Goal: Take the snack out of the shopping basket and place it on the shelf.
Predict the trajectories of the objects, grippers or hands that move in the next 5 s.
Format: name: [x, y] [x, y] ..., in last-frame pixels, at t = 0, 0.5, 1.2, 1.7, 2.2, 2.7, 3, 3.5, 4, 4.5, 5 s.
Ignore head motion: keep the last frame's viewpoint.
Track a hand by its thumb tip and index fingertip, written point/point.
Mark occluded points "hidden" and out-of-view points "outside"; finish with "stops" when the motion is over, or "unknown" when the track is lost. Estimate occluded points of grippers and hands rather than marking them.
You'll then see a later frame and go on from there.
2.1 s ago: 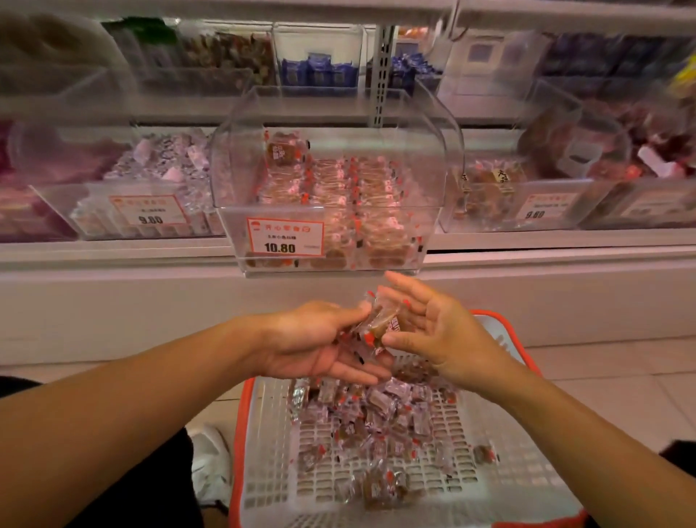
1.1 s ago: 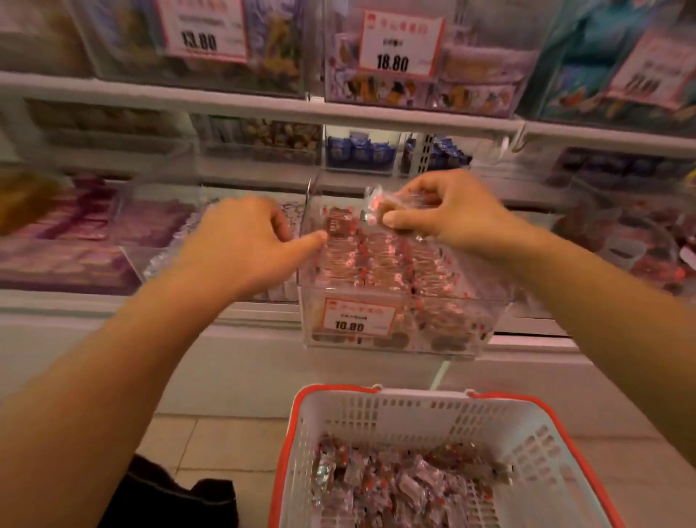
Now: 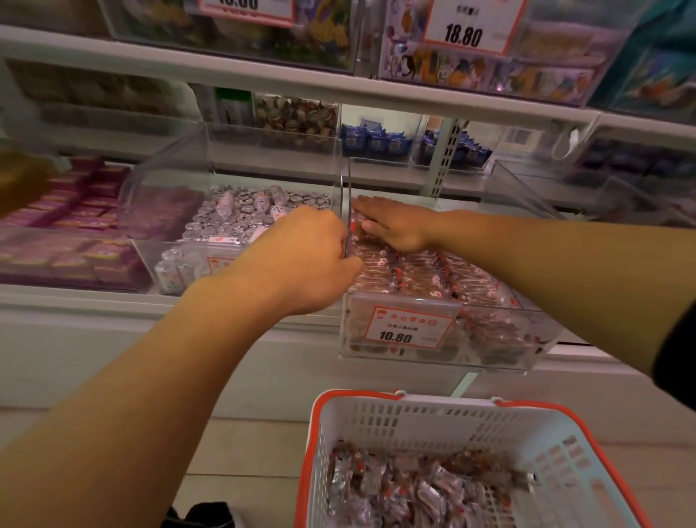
bunch of clear-wrapped brown snacks: hidden hidden hidden hidden outside outside outside [448, 453] [516, 394] [376, 230] [365, 228]
left hand: [350, 252]/[332, 270] [375, 216]/[351, 232] outside outside outside outside [445, 510]/outside [490, 484]/[466, 482] [546, 447]/[509, 398] [352, 250]/[338, 269] [351, 247]/[340, 264]
right hand: [360, 224]/[353, 197] [362, 201]/[355, 177] outside outside outside outside outside/[458, 518] [463, 468]/[442, 389] [500, 432]/[477, 374] [371, 251]/[381, 230] [358, 255]/[390, 197]

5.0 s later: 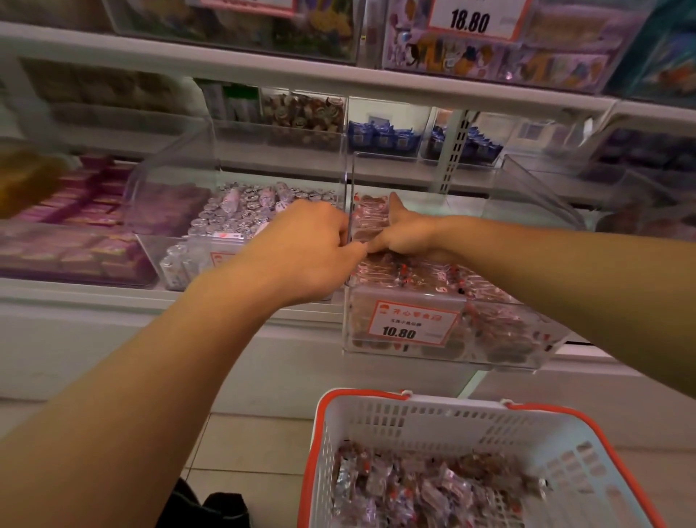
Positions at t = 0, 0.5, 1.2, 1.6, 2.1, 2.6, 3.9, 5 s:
left hand: [354, 241]/[343, 259] [358, 239]/[343, 258] [355, 237]/[340, 259] [349, 226]/[334, 247] [375, 238]/[353, 257] outside outside outside
right hand: [362, 251]/[396, 192] [373, 247]/[388, 192] [359, 243]/[385, 236] [354, 229]/[396, 200] [411, 182]/[416, 167] outside/[514, 518] outside outside

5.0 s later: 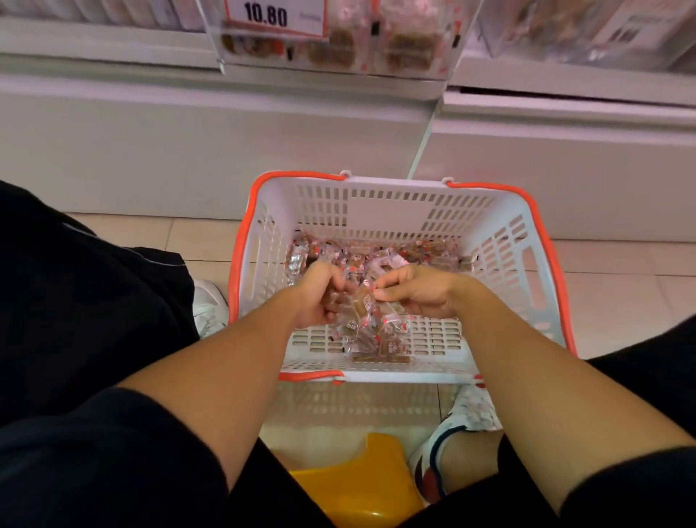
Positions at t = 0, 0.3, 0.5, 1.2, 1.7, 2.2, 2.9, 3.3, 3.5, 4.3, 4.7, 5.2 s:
bunch of clear-wrapped brown snacks: [364, 303] [370, 291] [374, 280] [374, 275] [338, 183] [370, 40] outside outside outside outside outside outside
left hand: [340, 293]/[350, 293] [362, 303]/[367, 306] [372, 292]/[360, 301] [382, 269]/[386, 277] [368, 185]/[381, 175] [350, 75]/[374, 33] outside outside outside outside outside outside
right hand: [373, 299]/[370, 298] [385, 279]/[379, 279] [390, 259]/[384, 257] [384, 249]/[381, 237] [344, 167]/[324, 107] [336, 66]/outside outside outside outside outside outside outside

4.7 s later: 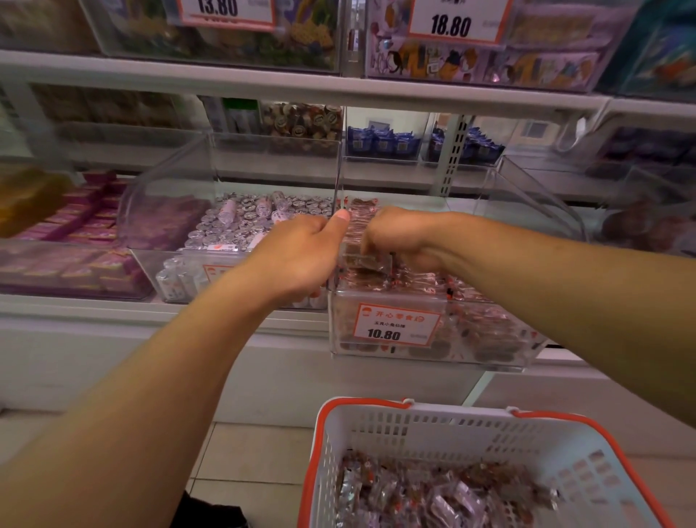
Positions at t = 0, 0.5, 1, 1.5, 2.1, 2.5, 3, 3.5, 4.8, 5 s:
bunch of clear-wrapped brown snacks: [364, 250] [363, 251] hidden hidden hidden hidden hidden [390, 264] stops
bunch of clear-wrapped brown snacks: hidden hidden hidden hidden outside outside outside [518, 498] [498, 468] [499, 462]
left hand: [344, 205]/[334, 258] [343, 202]/[336, 257] [390, 244]/[368, 281] outside outside outside outside [486, 504]/[497, 495] [521, 477]/[531, 491] [531, 455]/[537, 483]
right hand: [371, 254]/[362, 250] [354, 237]/[347, 230] [481, 182]/[462, 212] outside outside outside outside [546, 525]/[519, 465] [524, 478]/[515, 409] [525, 483]/[510, 422]

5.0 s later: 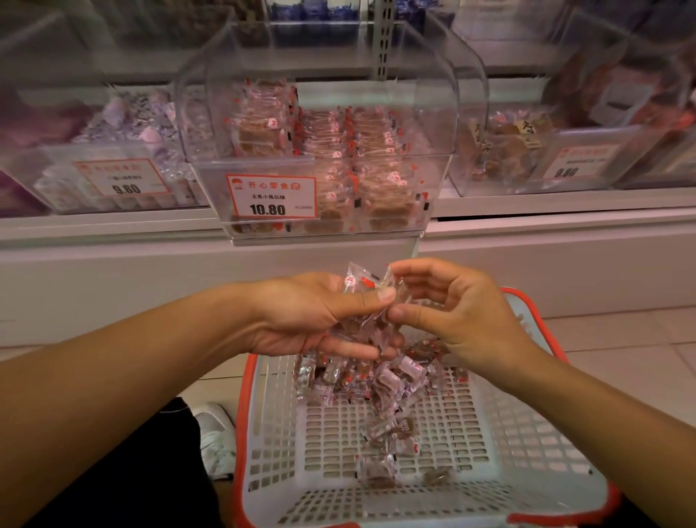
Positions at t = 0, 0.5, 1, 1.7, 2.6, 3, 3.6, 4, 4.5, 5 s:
bunch of clear-wrapped brown snacks: [370, 305] [371, 310] [379, 314] [267, 127] [256, 136] stops
bunch of clear-wrapped brown snacks: hidden hidden hidden hidden hidden hidden hidden [363, 400] [369, 417] [385, 315]
left hand: [395, 294]/[405, 319] [373, 361]/[389, 310] [360, 361]/[381, 286] [196, 125]/[186, 154] [161, 72]/[143, 81] [339, 362]/[330, 352] [348, 383]/[305, 352] [346, 385]/[324, 380] [358, 403]/[351, 407] [404, 292]/[417, 322]
right hand: [392, 319]/[387, 273] [384, 323]/[378, 266] [375, 346]/[375, 298] [262, 139]/[281, 128] [221, 86]/[222, 63] [397, 365]/[405, 357] [378, 422]/[419, 433] [377, 419]/[397, 421] [387, 425]/[386, 409] [402, 318]/[399, 282]

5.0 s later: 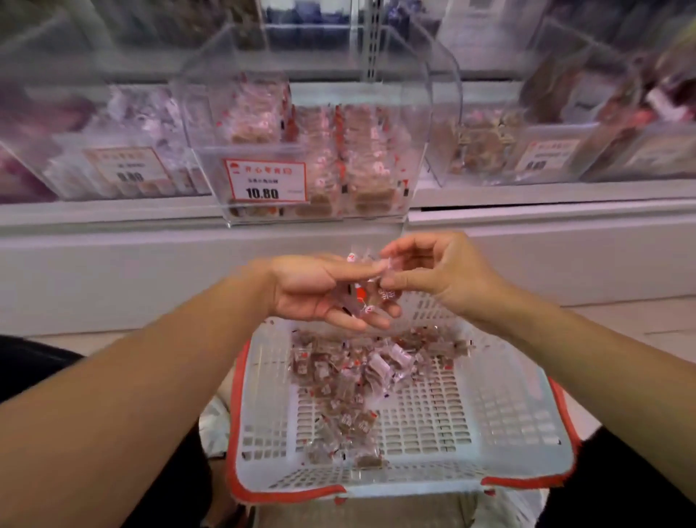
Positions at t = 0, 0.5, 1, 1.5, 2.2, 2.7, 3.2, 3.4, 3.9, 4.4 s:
bunch of clear-wrapped brown snacks: [368, 287] [350, 227] [260, 55] [237, 135] hidden hidden hidden hidden hidden hidden
left hand: [384, 265]/[397, 294] [356, 295]/[374, 265] outside/[213, 62] [196, 101]/[175, 126] [243, 93]/[216, 123] [330, 447]/[315, 427] [314, 429]/[324, 394] [320, 433]/[327, 398] [325, 457]/[336, 432] [310, 463]/[305, 445]
right hand: [383, 290]/[381, 258] [342, 262]/[331, 181] [258, 79]/[262, 66] [239, 155]/[229, 129] [299, 96]/[287, 93] [362, 455]/[369, 393] [362, 443]/[354, 405] [362, 452]/[353, 431] [361, 463]/[370, 451] [370, 462]/[382, 453]

